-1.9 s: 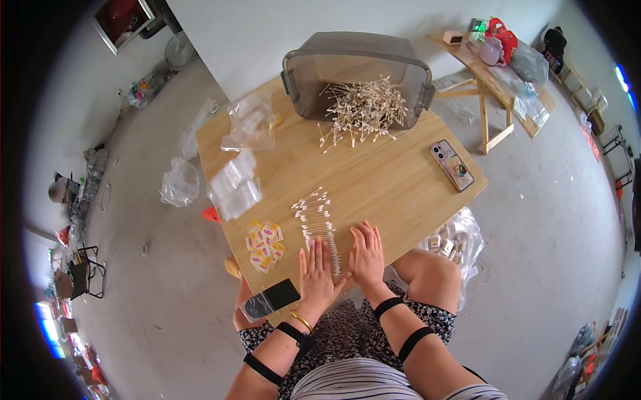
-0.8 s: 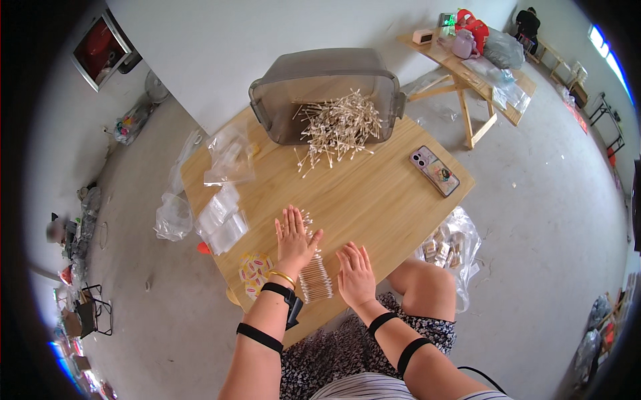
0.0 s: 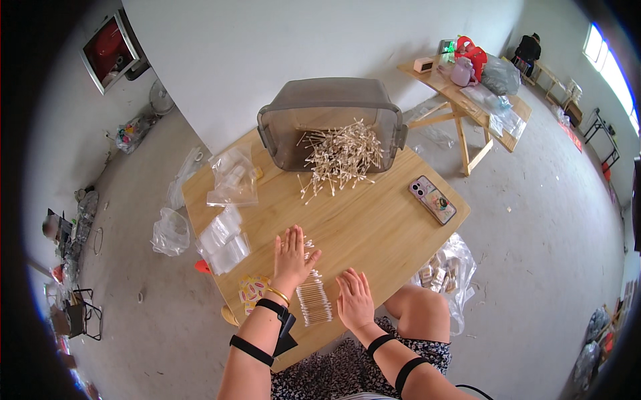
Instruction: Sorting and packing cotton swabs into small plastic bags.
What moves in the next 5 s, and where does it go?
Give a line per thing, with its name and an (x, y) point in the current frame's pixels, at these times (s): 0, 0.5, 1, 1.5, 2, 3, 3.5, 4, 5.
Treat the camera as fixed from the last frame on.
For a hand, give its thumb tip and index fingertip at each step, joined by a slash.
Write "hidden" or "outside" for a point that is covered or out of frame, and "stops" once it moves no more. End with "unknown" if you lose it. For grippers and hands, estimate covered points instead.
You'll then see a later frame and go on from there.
row of cotton swabs: (312, 286) (315, 286) (315, 288) (310, 283) (315, 288) (312, 283) (312, 281) (311, 278) (310, 270)
left hand: (319, 252)/(296, 227) (325, 263)/(302, 235) (325, 266)/(305, 239) (289, 257)/(268, 238) (299, 248)/(287, 231) (327, 279)/(303, 250) (323, 264)/(300, 239) (325, 281)/(303, 252) (279, 346)/(253, 329)
right hand: (340, 296)/(340, 276) (342, 294)/(341, 275) (341, 291)/(341, 275) (341, 280)/(341, 267) (306, 251)/(297, 236) unknown

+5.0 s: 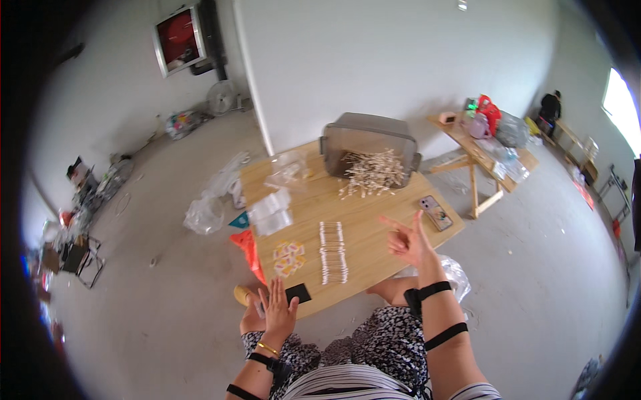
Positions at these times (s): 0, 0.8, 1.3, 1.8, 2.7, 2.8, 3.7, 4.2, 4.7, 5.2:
small bunch of cotton swabs: hidden hidden hidden hidden (337, 281) (338, 282) (332, 283) (318, 290) (308, 292) (306, 292)
small yellow and white label: hidden hidden hidden hidden hidden hidden hidden hidden (280, 269) (284, 288)
left hand: (295, 299)/(276, 281) (294, 288)/(287, 277) (324, 300)/(324, 296) (329, 295)/(326, 283) (342, 297)/(332, 275) (341, 298)/(332, 276) (341, 293)/(321, 271) (278, 271)/(269, 267) (281, 270)/(275, 268) (286, 288)/(283, 286)
right hand: (421, 209)/(387, 227) (363, 270)/(365, 272) (345, 285)/(340, 274) (346, 281)/(340, 271) (348, 277)/(343, 268) (349, 276)/(345, 266) (331, 298)/(341, 271) (314, 305)/(325, 277) (304, 307)/(313, 279) (302, 306)/(311, 279)

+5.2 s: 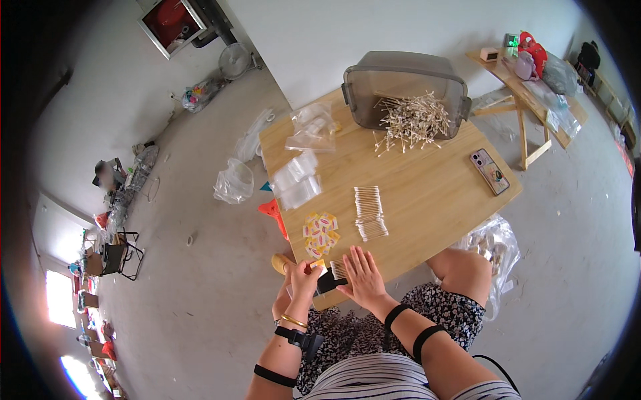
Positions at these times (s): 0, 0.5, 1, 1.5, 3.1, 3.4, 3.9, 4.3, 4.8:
small bunch of cotton swabs: (343, 270) hidden hidden hidden (325, 284) (322, 282) (311, 286) stops
small yellow and white label: (317, 266) (331, 268) (332, 265) (334, 265) hidden hidden (308, 286) stops
left hand: (320, 266)/(317, 263) (326, 267)/(325, 267) (328, 266)/(320, 263) (338, 268)/(327, 260) (319, 284)/(315, 289) (321, 281)/(316, 287) (296, 281)/(289, 281) (300, 279)/(308, 287) (300, 282)/(288, 276)

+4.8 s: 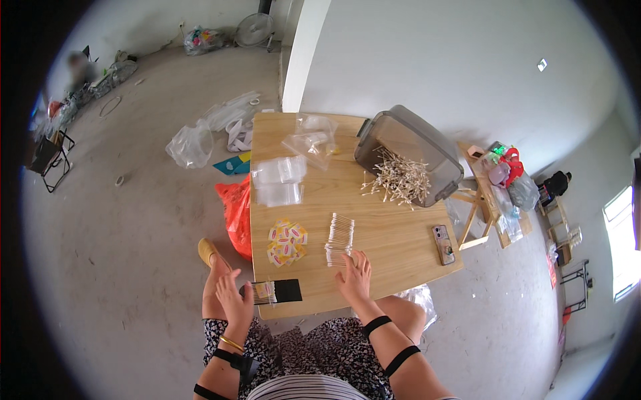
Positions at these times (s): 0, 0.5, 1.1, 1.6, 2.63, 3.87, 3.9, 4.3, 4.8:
small bunch of cotton swabs: hidden hidden hidden (336, 263) (338, 268) (330, 270) (330, 270) (305, 283) (287, 290)
left hand: (247, 283)/(236, 273) (319, 302)/(317, 287) (339, 282)/(329, 255) (338, 282)/(332, 256) (337, 285)/(332, 259) (332, 285)/(325, 258) (331, 284)/(324, 258) (244, 280)/(229, 264) (240, 272)/(241, 287)
right hand: (338, 272)/(344, 254) (341, 260)/(338, 251) (341, 264)/(336, 255) (352, 269)/(349, 259) (345, 267)/(344, 252) (321, 282)/(338, 256) (320, 283)/(337, 257) (300, 293)/(313, 267) (288, 299)/(295, 275)

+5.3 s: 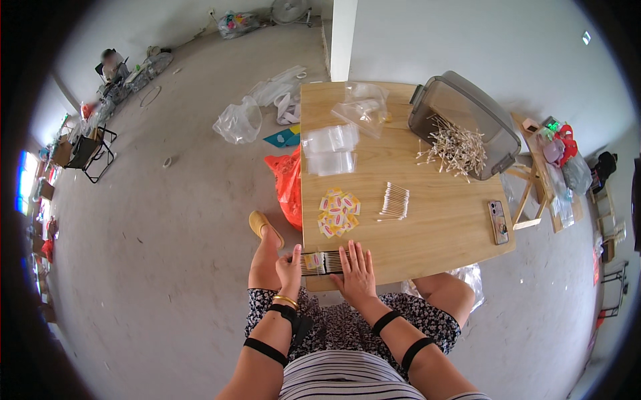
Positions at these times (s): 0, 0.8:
small bunch of cotton swabs: (335, 262) (319, 263)
right hand: (332, 274)/(343, 246) (317, 278)/(334, 245)

